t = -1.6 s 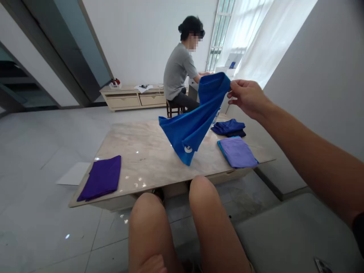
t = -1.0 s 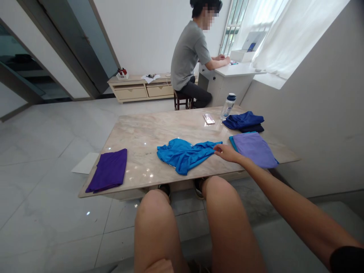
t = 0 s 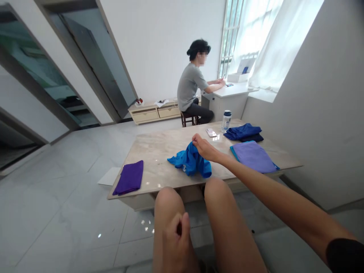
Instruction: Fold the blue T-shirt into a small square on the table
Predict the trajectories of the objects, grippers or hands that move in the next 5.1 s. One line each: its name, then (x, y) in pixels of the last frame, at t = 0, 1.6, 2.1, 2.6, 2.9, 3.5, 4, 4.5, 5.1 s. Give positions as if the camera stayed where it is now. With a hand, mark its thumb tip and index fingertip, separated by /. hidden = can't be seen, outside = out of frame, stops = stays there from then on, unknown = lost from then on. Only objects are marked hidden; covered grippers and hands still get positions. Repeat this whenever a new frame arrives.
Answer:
bright blue T-shirt: (192, 162) (161, 125) (181, 151) (170, 115) (186, 149) (191, 162) stops
left hand: (188, 215)/(188, 231) (44, 97)/(34, 100) (128, 123)/(129, 123) (131, 116)/(132, 115) (158, 160)/(159, 160) (164, 189)/(162, 186) (165, 184)/(166, 176) (166, 178)/(167, 175) (174, 161)/(172, 155)
right hand: (192, 142)/(193, 143) (231, 91)/(242, 97) (204, 112)/(206, 116) unknown

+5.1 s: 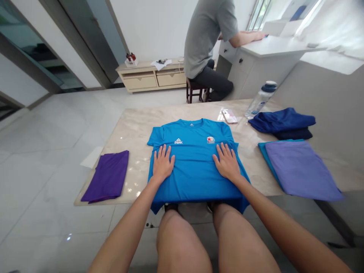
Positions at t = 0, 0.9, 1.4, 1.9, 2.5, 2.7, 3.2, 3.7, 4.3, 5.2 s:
bright blue T-shirt: (196, 163) (188, 176) (190, 177) (195, 174) (187, 180) (186, 179) (186, 179) (185, 179) (184, 179) (194, 178)
left hand: (173, 156)/(170, 146) (165, 178)/(161, 174) (162, 172)/(160, 161) (151, 169)/(147, 163) (164, 170)/(163, 160) stops
right hand: (214, 155)/(217, 144) (238, 170)/(236, 171) (230, 158)/(231, 161) (234, 159)/(237, 162) (221, 162)/(224, 161) (207, 176)/(212, 172) (214, 169)/(216, 171) (206, 175)/(208, 178) (200, 182)/(202, 184) (249, 158)/(248, 163)

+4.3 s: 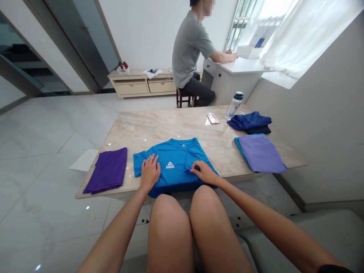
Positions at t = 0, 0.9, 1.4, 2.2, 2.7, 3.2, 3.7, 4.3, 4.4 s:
bright blue T-shirt: (177, 168) (186, 167) (188, 165) (185, 167) (183, 165) (185, 165) (184, 167) (181, 164) (181, 163)
left hand: (158, 162)/(159, 155) (158, 162)/(158, 155) (158, 161)/(158, 155) (158, 162)/(158, 155) (159, 160)/(158, 152) (159, 161)/(157, 153) (159, 161)/(158, 154) (159, 159)/(158, 150) (159, 156)/(158, 147)
right hand: (191, 169)/(193, 171) (228, 148)/(228, 152) unknown

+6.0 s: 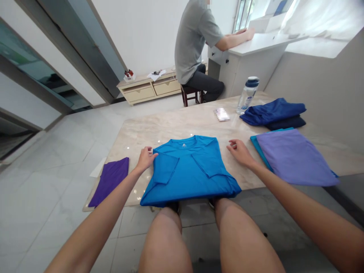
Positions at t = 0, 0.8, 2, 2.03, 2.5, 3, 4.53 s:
bright blue T-shirt: (189, 173) (188, 155) (186, 160) (186, 161) (186, 156) (187, 160) (183, 163)
left hand: (158, 153)/(153, 149) (151, 118)/(146, 120) (156, 180)/(159, 180) (156, 181)/(159, 181) (184, 175)/(186, 170) (166, 183)/(165, 180) (201, 173)/(201, 172)
right hand: (227, 146)/(227, 143) (202, 98)/(206, 101) (226, 164)/(225, 167) (227, 165)/(227, 168) (227, 147)/(224, 146) (221, 164)/(220, 165) (224, 161)/(223, 161)

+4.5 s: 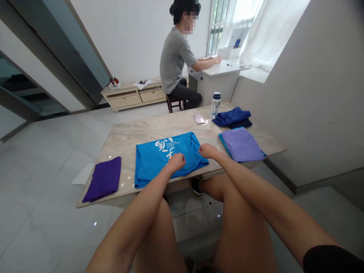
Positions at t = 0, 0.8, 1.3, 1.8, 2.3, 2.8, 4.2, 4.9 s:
bright blue T-shirt: (169, 158) (177, 162) (170, 164) (168, 165) (166, 166) (167, 166) (165, 166) (166, 169)
left hand: (184, 163)/(184, 163) (210, 162)/(207, 162) (186, 154)/(180, 154) (166, 162)/(167, 165) (156, 167)/(158, 170) (158, 172)/(153, 167) (148, 178)/(147, 177) (154, 161)/(150, 164)
right hand: (200, 153)/(200, 153) (204, 145)/(207, 153) (187, 143)/(189, 146) (168, 146)/(171, 147) (159, 146)/(161, 148) (166, 149)/(166, 153) (170, 177)/(171, 176) (176, 160)/(180, 160)

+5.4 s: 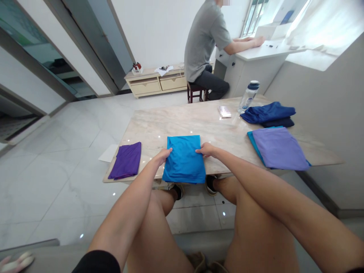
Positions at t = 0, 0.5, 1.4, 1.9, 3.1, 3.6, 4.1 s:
bright blue T-shirt: (185, 159) (184, 138) (192, 137) (191, 134) (193, 158) (196, 157) (188, 159)
left hand: (177, 150)/(174, 152) (171, 132)/(168, 137) (174, 128)/(171, 128) (171, 128)/(167, 130) (184, 159)/(176, 159) (190, 150)/(182, 151) (178, 152)/(170, 153)

